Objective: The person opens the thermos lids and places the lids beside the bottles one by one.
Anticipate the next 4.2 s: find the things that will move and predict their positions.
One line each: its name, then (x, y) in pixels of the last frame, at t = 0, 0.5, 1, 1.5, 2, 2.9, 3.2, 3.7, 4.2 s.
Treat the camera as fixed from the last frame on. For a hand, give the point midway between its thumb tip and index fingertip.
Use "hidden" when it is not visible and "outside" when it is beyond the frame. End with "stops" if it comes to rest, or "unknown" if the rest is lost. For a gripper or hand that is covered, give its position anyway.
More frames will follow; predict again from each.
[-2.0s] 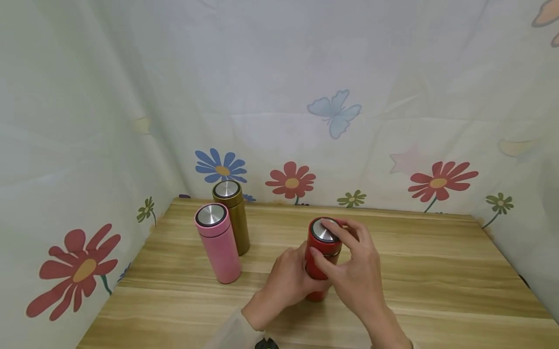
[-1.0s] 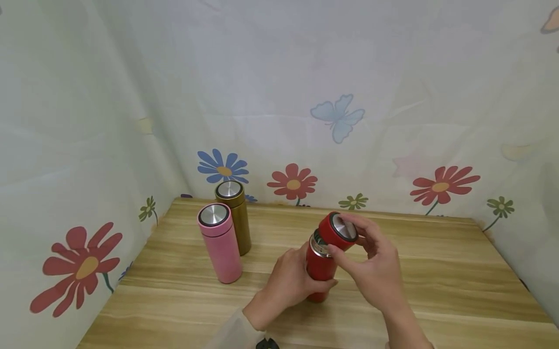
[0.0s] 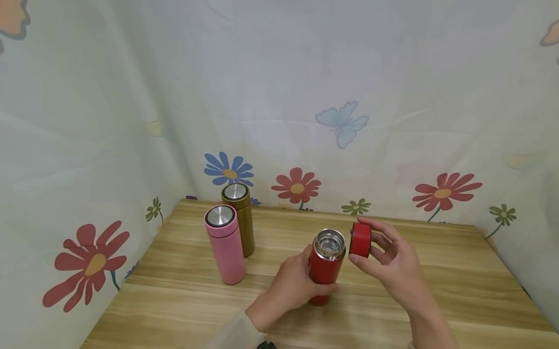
red thermos bottle: (325, 270) (326, 271) (327, 271) (326, 270) (325, 268) (325, 268) (325, 268) (325, 266) (321, 257)
red thermos lid: (360, 239) (368, 255) (364, 268) (360, 276) (353, 284) (349, 291) (348, 291) (348, 292) (348, 286)
left hand: (327, 262) (326, 264) (322, 269) (321, 273) (319, 274) (317, 274) (318, 274) (317, 271) (315, 263)
right hand: (348, 234) (359, 251) (355, 261) (348, 270) (342, 279) (338, 289) (337, 289) (337, 289) (338, 283)

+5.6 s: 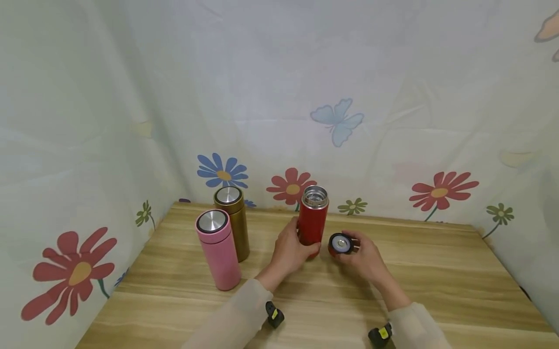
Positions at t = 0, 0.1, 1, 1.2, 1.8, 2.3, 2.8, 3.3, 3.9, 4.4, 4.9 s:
red thermos bottle: (312, 221) (312, 219) (310, 206) stops
red thermos lid: (341, 244) (340, 243) (335, 231) stops
left hand: (307, 228) (307, 225) (305, 214) (305, 212) (305, 210) (299, 213) (294, 229) (284, 262) (254, 286) (219, 277) (210, 261)
right hand: (333, 241) (332, 239) (328, 227) (327, 225) (327, 224) (331, 226) (330, 236) (310, 261) (277, 279) (253, 275) (238, 266)

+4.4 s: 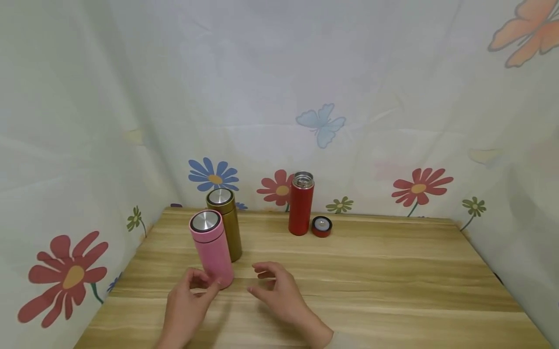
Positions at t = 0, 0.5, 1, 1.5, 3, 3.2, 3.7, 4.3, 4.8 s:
pink thermos bottle: (214, 260) (214, 260) (214, 260) (214, 259) (251, 263) (259, 263) (277, 266) (297, 273) (303, 278)
pink thermos lid: (206, 225) (206, 225) (206, 225) (206, 225) (249, 228) (257, 228) (277, 231) (300, 239) (306, 244)
left hand: (212, 276) (204, 261) (211, 254) (215, 254) (250, 257) (258, 258) (277, 259) (296, 264) (301, 269)
right hand: (246, 273) (231, 265) (225, 258) (221, 258) (254, 263) (262, 263) (279, 266) (297, 276) (302, 281)

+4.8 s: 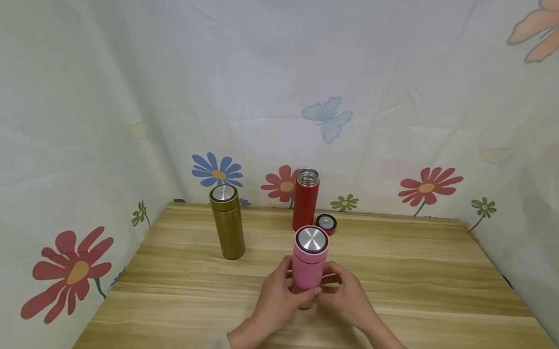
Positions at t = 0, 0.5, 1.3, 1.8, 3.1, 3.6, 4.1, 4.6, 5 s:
right hand: (306, 280) (307, 283) (307, 282) (304, 272) (300, 240) stops

